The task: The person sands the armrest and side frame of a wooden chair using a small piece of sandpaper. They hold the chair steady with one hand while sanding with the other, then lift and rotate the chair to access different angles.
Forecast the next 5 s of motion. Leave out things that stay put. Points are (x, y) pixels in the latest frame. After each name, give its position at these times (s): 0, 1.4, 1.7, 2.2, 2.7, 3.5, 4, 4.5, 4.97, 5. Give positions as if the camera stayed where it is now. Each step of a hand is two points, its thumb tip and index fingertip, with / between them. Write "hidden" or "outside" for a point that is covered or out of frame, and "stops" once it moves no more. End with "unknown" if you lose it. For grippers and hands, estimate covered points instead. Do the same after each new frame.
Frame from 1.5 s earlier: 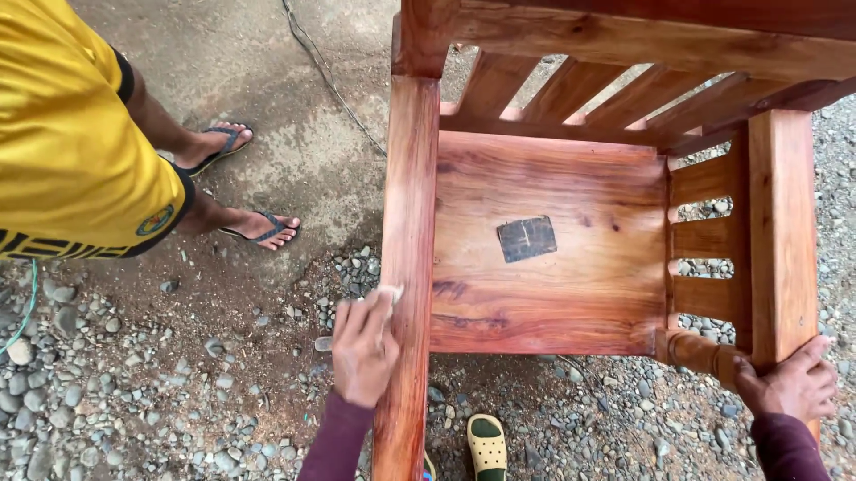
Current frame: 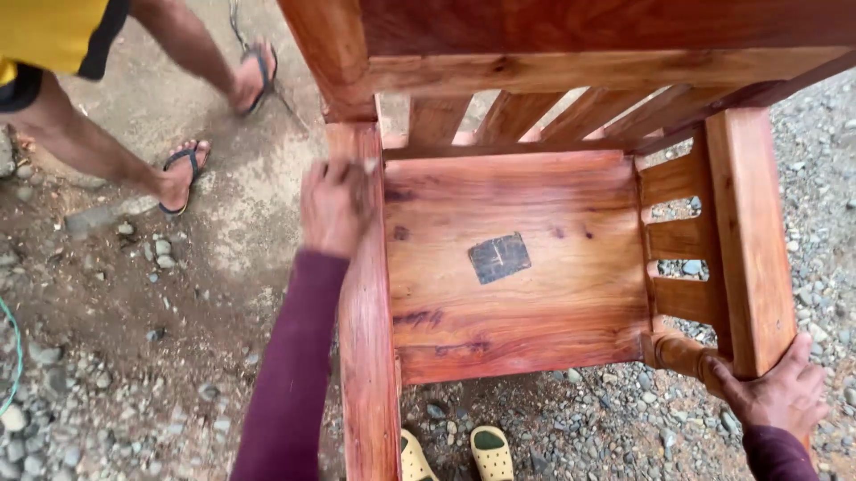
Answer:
small folded piece of sandpaper: (366, 166) (393, 306) (387, 448) (382, 460) (361, 436) (357, 232) (363, 215) (361, 128) (368, 125) (375, 143)
left hand: (362, 189)/(365, 161) (394, 345)/(390, 308) (396, 478)/(388, 446) outside/(379, 459) (362, 463)/(360, 434) (360, 277)/(354, 251) (370, 268)/(361, 234) (354, 173)/(361, 147) (365, 158)/(370, 126) (369, 182)/(374, 146)
right hand: (711, 364)/(807, 347) (717, 366)/(815, 346) (713, 366)/(819, 341) (722, 359)/(824, 334) (717, 357)/(821, 330) (706, 363)/(808, 335) (707, 351)/(808, 331) (710, 354)/(812, 333) (715, 348)/(818, 332) (714, 347)/(814, 330)

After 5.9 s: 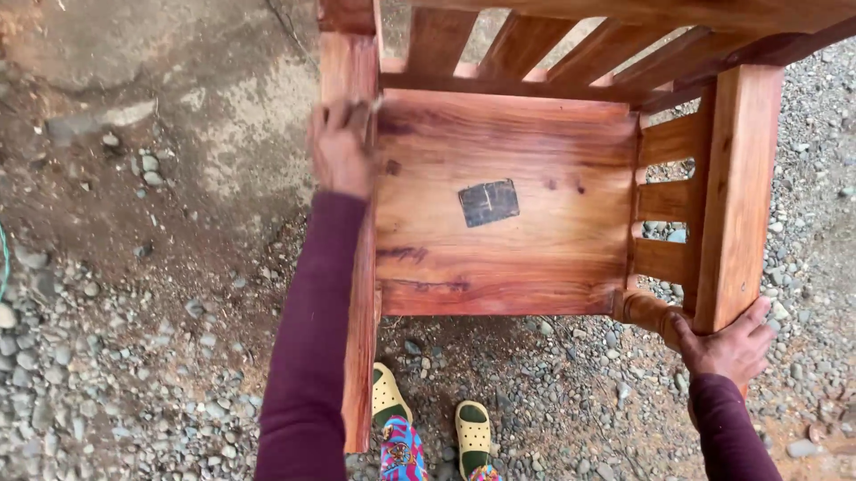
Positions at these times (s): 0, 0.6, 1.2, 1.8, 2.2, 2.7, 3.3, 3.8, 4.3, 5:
small folded piece of sandpaper: (372, 104) (374, 105) (369, 119) (374, 231) (366, 140) (354, 15) (341, 41) (341, 28) (349, 114) (347, 449)
left hand: (362, 150)/(368, 117) (370, 149)/(368, 115) (352, 160)/(367, 117) (364, 261)/(367, 226) (372, 66)/(362, 36) (349, 53)/(347, 41) (341, 84)/(344, 60) (341, 61)/(336, 44) (342, 123)/(347, 100) outside/(350, 448)

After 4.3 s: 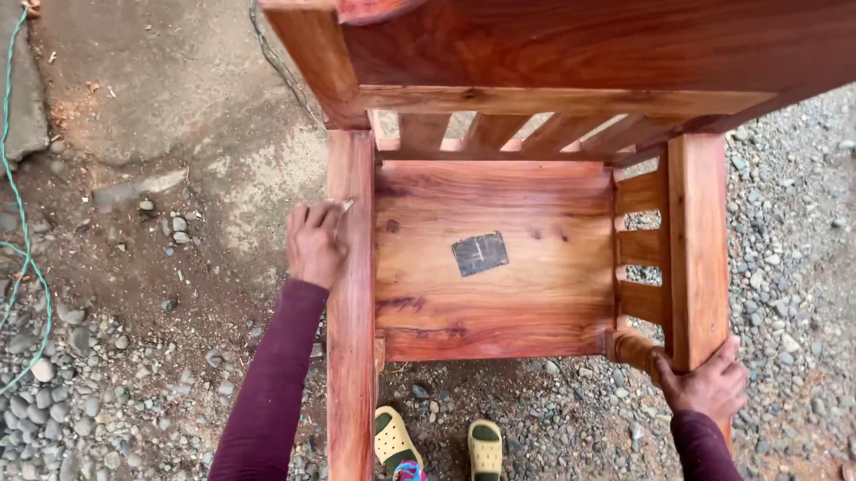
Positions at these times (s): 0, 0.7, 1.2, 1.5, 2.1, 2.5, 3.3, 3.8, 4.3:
small folded piece of sandpaper: (344, 206) outside outside outside outside outside outside (527, 422) (547, 411)
left hand: (338, 213)/(342, 195) outside outside outside/(329, 472) (342, 292)/(301, 255) (327, 307)/(280, 289) (327, 349)/(293, 333) (349, 180)/(288, 163) (366, 193)/(364, 182)
right hand: (656, 359)/(738, 345) (658, 378)/(747, 355) outside outside outside unknown

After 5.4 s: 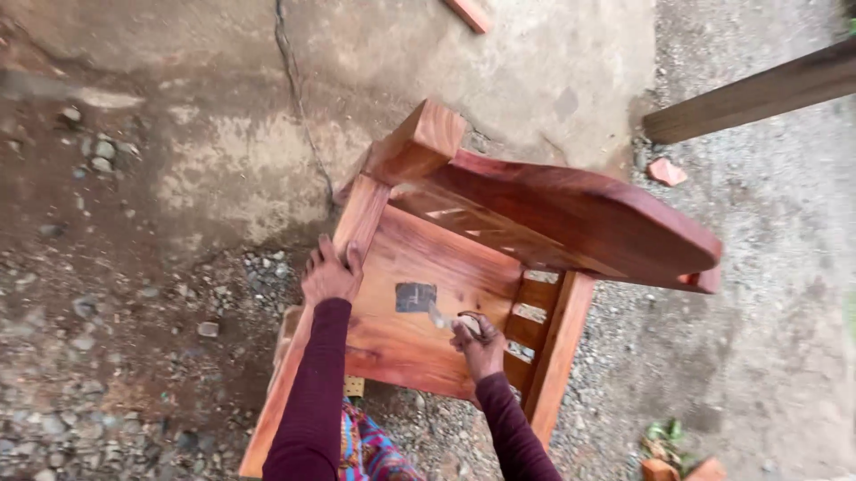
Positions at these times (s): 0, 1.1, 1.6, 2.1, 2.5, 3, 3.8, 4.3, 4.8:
small folded piece of sandpaper: (464, 325) (405, 317) (351, 213) (371, 201) (395, 217) (394, 213) (432, 204) (471, 195) (464, 177)
left hand: (352, 248)/(322, 236) (402, 325)/(402, 314) (345, 229)/(342, 210) (376, 205)/(361, 196) (385, 238)/(385, 222) (392, 233)/(388, 218) (369, 218)/(361, 207) (460, 222)/(468, 188) (454, 201)/(456, 159)
right hand: (462, 330)/(461, 323) (660, 297)/(694, 273) (650, 260)/(671, 223) (642, 260)/(663, 234) (642, 258)/(663, 238) (642, 255)/(664, 239) (651, 255)/(669, 237) (646, 256)/(664, 232) (648, 252)/(667, 230)

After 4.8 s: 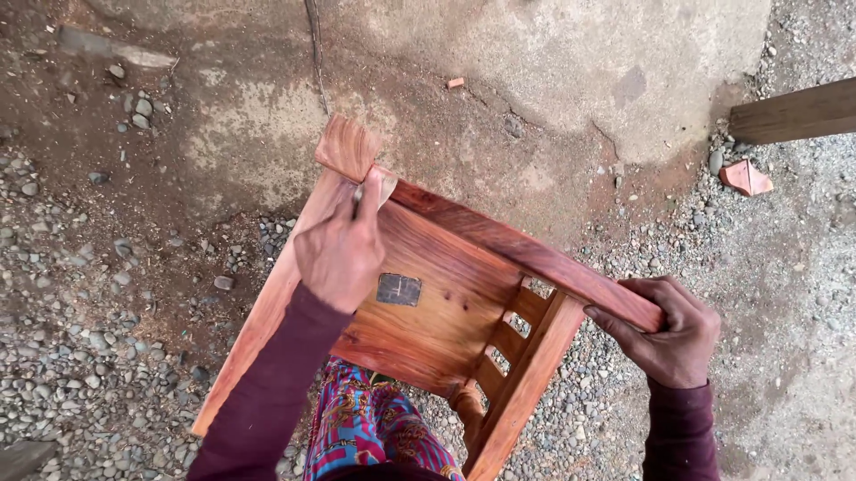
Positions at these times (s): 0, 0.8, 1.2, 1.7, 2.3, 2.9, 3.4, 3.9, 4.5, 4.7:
small folded piece of sandpaper: (383, 187) (379, 199) (382, 185) (386, 190) (388, 191) (397, 182) (456, 196) (601, 278) (723, 383) (647, 474)
left hand: (369, 214)/(371, 166) (368, 221)/(372, 173) (369, 216)/(375, 167) (372, 217)/(383, 168) (371, 221)/(380, 172) (385, 216)/(393, 174) (441, 215)/(456, 180) (601, 289)/(620, 249) (688, 394)/(680, 384) (631, 480)/(654, 466)
right hand: (593, 309)/(625, 286) (597, 310)/(628, 284) (597, 310)/(629, 284) (600, 309)/(630, 284) (601, 312)/(632, 288) (605, 310)/(637, 284) (605, 286)/(659, 265) (612, 346)/(711, 345) outside/(503, 465) outside/(507, 463)

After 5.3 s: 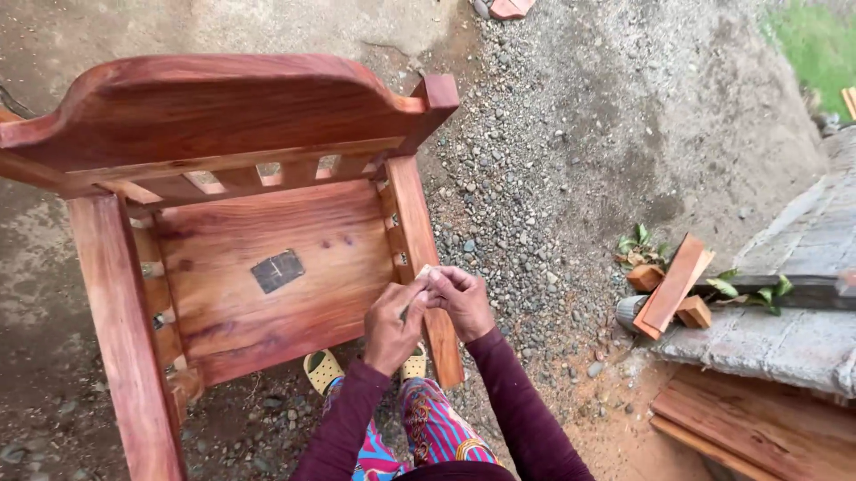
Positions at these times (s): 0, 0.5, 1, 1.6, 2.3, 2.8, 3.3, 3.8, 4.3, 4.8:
small folded piece of sandpaper: (427, 275) (448, 270) (479, 244) (386, 129) (396, 116) (395, 123) (402, 116) (400, 95) (357, 238) (354, 289)
left hand: (427, 296)/(426, 278) (466, 271)/(467, 274) (520, 240)/(527, 243) (423, 133)/(423, 148) (428, 103)/(424, 131) (425, 106)/(424, 131) (420, 105)/(420, 130) (421, 103)/(423, 131) (386, 247)/(360, 255) outside
right hand: (438, 275)/(429, 271) (470, 253)/(474, 261) (521, 230)/(522, 231) (446, 69)/(439, 65) (436, 62)/(429, 88) (434, 60)/(427, 87) (433, 58)/(426, 87) (431, 51)/(424, 78) (419, 37)/(412, 42) (480, 259)/(474, 251)

